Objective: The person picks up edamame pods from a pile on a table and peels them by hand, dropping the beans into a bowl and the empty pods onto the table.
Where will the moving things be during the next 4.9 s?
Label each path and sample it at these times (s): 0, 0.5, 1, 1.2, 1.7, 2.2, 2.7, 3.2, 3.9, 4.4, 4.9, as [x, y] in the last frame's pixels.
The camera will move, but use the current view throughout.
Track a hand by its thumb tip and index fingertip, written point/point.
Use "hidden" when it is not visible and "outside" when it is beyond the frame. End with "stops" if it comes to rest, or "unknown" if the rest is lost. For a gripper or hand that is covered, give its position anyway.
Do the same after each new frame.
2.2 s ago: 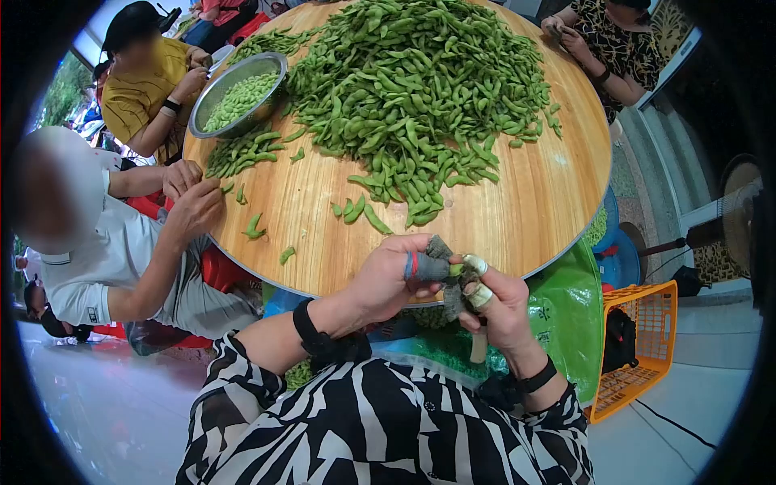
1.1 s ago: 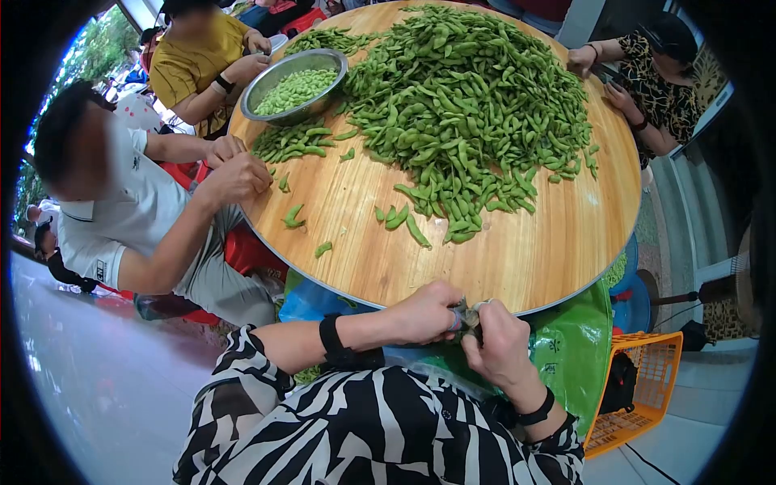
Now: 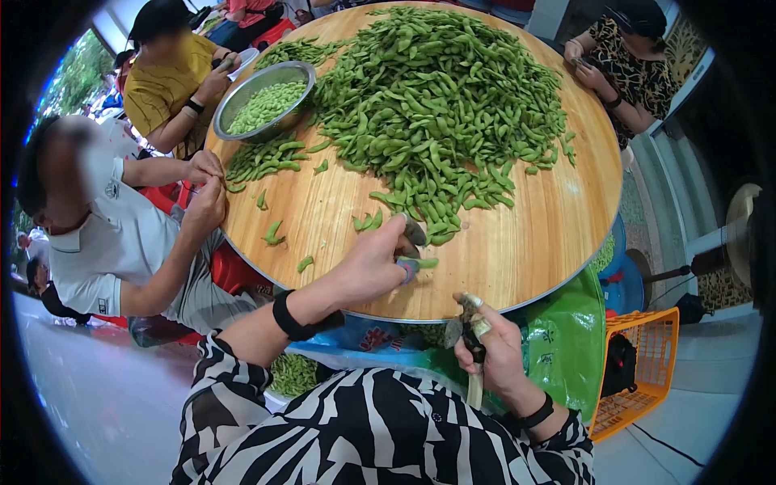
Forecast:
small peeling knife with pale handle: [475, 358] [480, 352] [487, 354] [489, 353] [490, 353] [501, 312] [489, 325] [482, 356] [481, 346] [483, 343] [492, 334]
long green edamame pod: [422, 263] [472, 286] [475, 295] [480, 289] [482, 287] [479, 299] [471, 324] [474, 345] hidden hidden hidden
empty edamame pod: [304, 263] [304, 263] [304, 263] [304, 263] [304, 263] [304, 263] [304, 263] [304, 263] [315, 250] [286, 299] hidden
small clump of empty edamame pods: [273, 234] [273, 234] [273, 234] [273, 234] [273, 234] [273, 234] [273, 234] [273, 234] [273, 234] [280, 292] hidden
left hand: [411, 263]/[412, 240] [456, 297]/[457, 266] [457, 298]/[458, 269] [464, 294]/[465, 276] [461, 289]/[470, 287] [452, 308]/[467, 304] [455, 332]/[453, 327] [455, 349]/[464, 341] [304, 253]/[304, 241] [274, 316]/[273, 297] [261, 326]/[258, 316]
right hand: [480, 320]/[457, 299] [487, 310]/[467, 279] [487, 309]/[464, 290] [492, 302]/[472, 279] [492, 304]/[470, 281] [479, 310]/[492, 287] [481, 322]/[490, 314] [475, 364]/[481, 351] [476, 351]/[477, 343] [472, 345]/[476, 338] [483, 338]/[483, 325]

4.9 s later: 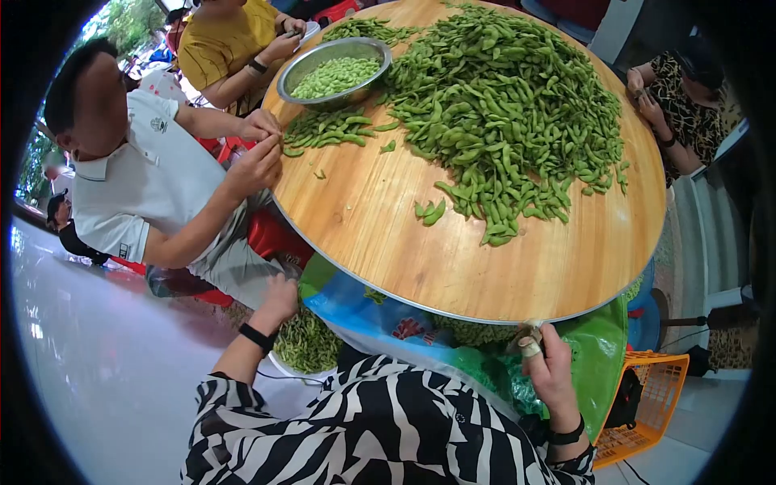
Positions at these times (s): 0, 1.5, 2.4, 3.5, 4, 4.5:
small peeling knife with pale handle: [533, 342] [520, 353] [531, 356] [550, 371] [534, 377] [534, 355]
green edamame pod: [435, 213] [514, 283] [527, 302] hidden hidden hidden
left hand: [291, 296]/[290, 285] [516, 292]/[520, 266] [523, 297]/[529, 263] [536, 323]/[543, 313] [532, 325]/[539, 318] [533, 322]/[540, 321]
right hand: [525, 344]/[526, 332] [537, 309]/[520, 280] [537, 318]/[533, 287] [556, 341]/[551, 317] [542, 344]/[536, 313] [544, 350]/[545, 320]

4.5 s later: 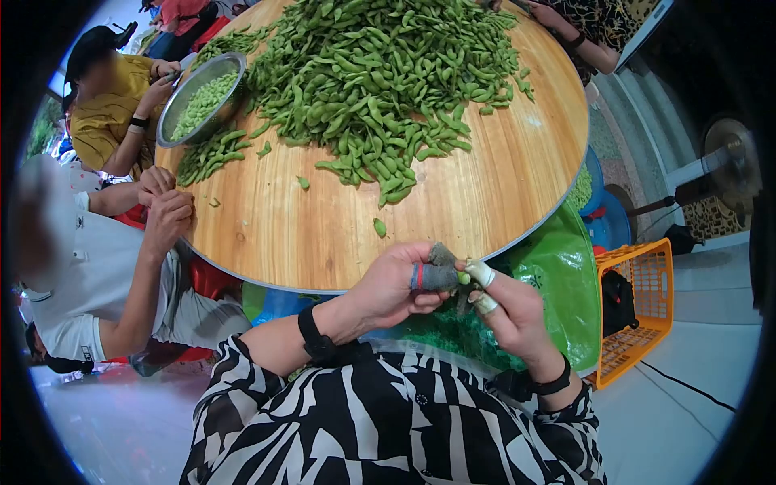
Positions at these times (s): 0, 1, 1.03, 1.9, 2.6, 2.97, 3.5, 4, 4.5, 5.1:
small peeling knife with pale handle: [467, 306] [464, 302] [464, 299] [458, 309] [454, 312] [463, 311] [470, 280] [459, 284] [456, 301] [448, 304]
short green edamame pod: [462, 278] [244, 227] stops
short green edamame pod: [380, 228] hidden hidden [434, 251] [427, 252] [434, 253] [429, 261] [327, 246] [249, 234] [249, 234]
tiny green edamame pod: [303, 183] [303, 183] [303, 183] [303, 183] [303, 183] [303, 183] [303, 183] [342, 199] [396, 223] [421, 241]
left hand: [451, 271]/[460, 266] [368, 245]/[389, 226] [367, 244]/[386, 225] [424, 259]/[420, 220] [413, 259]/[408, 221] [422, 255]/[415, 218] [422, 266]/[424, 253] [293, 198]/[300, 179] [393, 234]/[398, 216] [413, 248]/[412, 214]
right hand: [479, 296]/[464, 263] [474, 299]/[461, 283] [476, 296]/[460, 280] [451, 270]/[429, 237] [444, 271]/[425, 243] [448, 272]/[430, 244] [458, 286]/[455, 254] [451, 293]/[442, 268] [449, 265]/[422, 235] [442, 261]/[420, 237]

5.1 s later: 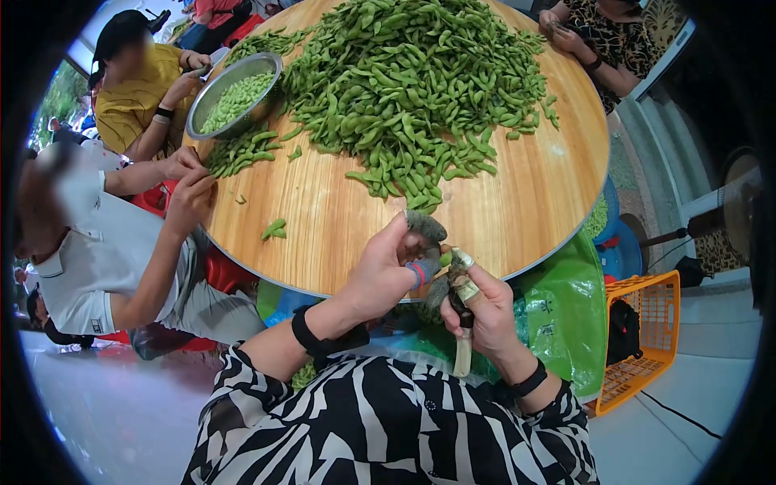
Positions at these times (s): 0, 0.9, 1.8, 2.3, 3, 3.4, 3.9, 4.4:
small peeling knife with pale handle: [464, 320] [451, 303] [463, 323] [487, 340] [502, 314] [468, 333] [485, 322] [492, 336]
tiny green edamame pod: [445, 258] [431, 279] hidden hidden hidden hidden hidden hidden
handful of edamame pods: hidden [415, 192] [415, 192] [447, 161] [375, 173] [365, 196] stops
green edamame pod: hidden hidden hidden hidden hidden hidden [465, 249] [481, 278]
left hand: [436, 264]/[439, 232] [429, 269]/[439, 250] [252, 255]/[251, 246] [456, 193]/[461, 161] [397, 211]/[396, 199] [411, 194]/[414, 188] [450, 258]/[455, 247] [474, 288]/[481, 271]
right hand: [463, 279]/[443, 254] [452, 300]/[441, 269] [466, 318]/[458, 306] [475, 316]/[462, 306] [515, 269]/[489, 262] [463, 299]/[446, 300] [490, 277]/[469, 251] [498, 298]/[480, 270]

